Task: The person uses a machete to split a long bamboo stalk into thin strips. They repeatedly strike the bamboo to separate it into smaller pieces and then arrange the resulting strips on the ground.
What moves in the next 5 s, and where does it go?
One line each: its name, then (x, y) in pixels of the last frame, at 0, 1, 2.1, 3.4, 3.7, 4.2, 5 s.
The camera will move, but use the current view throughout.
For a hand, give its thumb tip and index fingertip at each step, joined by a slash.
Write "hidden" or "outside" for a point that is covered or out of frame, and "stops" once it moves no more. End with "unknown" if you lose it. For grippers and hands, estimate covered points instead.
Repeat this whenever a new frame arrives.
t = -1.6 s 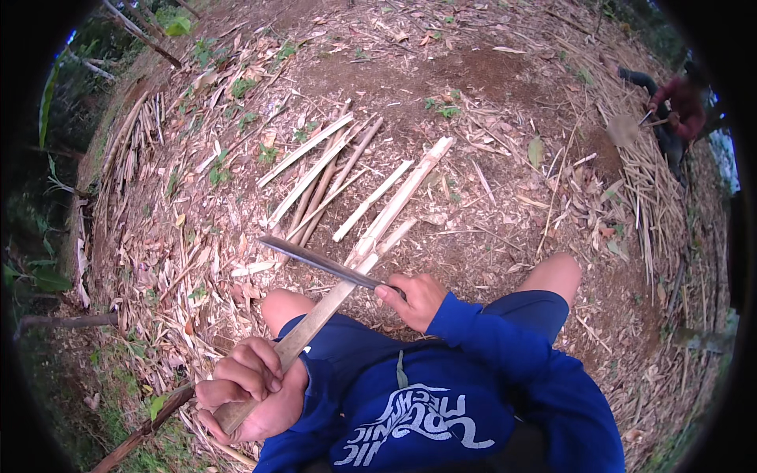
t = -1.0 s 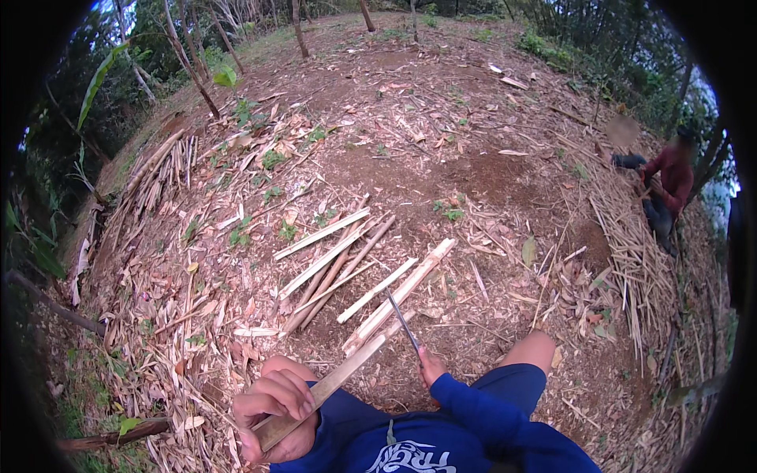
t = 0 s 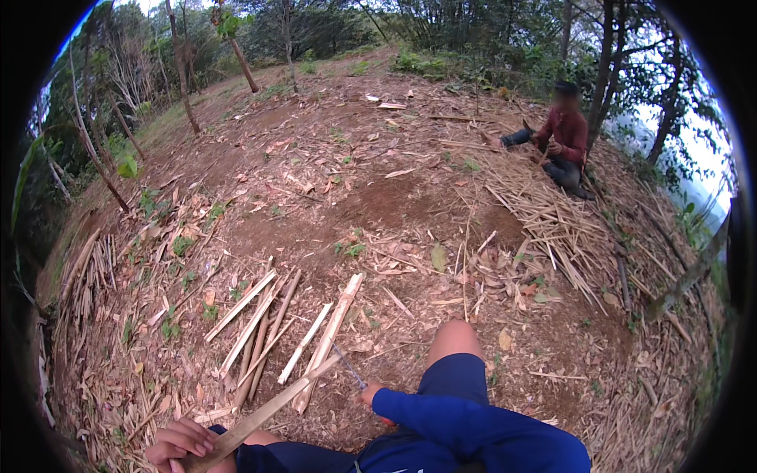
machete: (356, 375) (357, 378) (301, 367) (244, 420) (254, 413) (236, 422) (276, 398)
long flat bamboo strip: (272, 407) (285, 403) (296, 385) (294, 397) (302, 398) stops
left hand: (175, 463)/(183, 455) (181, 471)/(193, 469) (166, 470)/(198, 446) outside/(201, 470) outside/(215, 464) outside outside
right hand: (354, 400)/(363, 395) (358, 401)/(364, 399) (328, 416)/(336, 403) (319, 453)/(310, 434) (323, 451)/(318, 430) (319, 450)/(314, 430) (335, 430)/(332, 416)

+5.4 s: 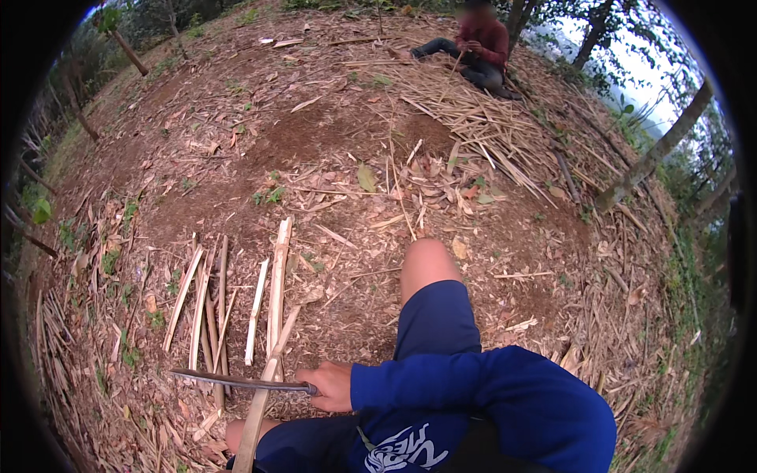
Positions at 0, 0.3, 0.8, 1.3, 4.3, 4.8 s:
machete: (248, 383) (242, 388) (250, 390) (257, 383) (261, 350) (274, 371)
right hand: (318, 396)/(312, 384) (315, 395)/(307, 383) (318, 392)/(313, 381) (321, 394)/(316, 384) (329, 363)/(327, 352) (342, 373)/(339, 364)

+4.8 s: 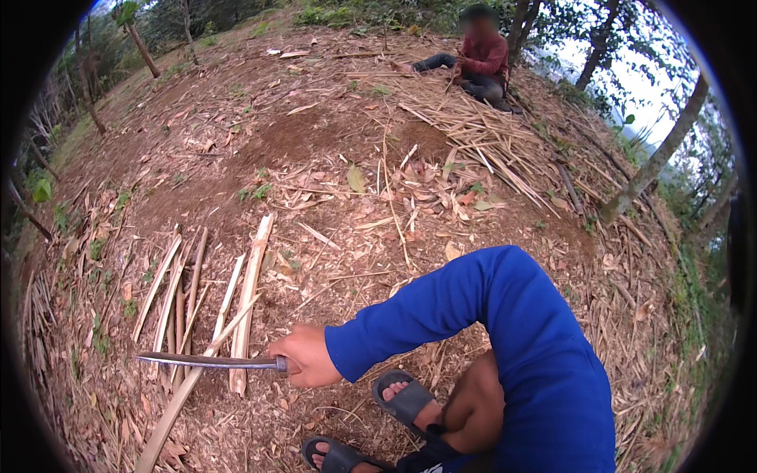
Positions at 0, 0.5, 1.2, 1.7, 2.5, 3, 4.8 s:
machete: (218, 362) (254, 309) (277, 302) (195, 433) (202, 377) (202, 373) (182, 386)
long flat bamboo strip: hidden hidden (180, 425) (193, 430) (191, 404) (198, 401) hidden
right hand: (298, 376)/(295, 365) (313, 358)/(317, 350) (328, 348)/(327, 340) (281, 411)/(261, 397) (267, 380)/(256, 370) (266, 370)/(256, 360) (254, 398)/(244, 385)

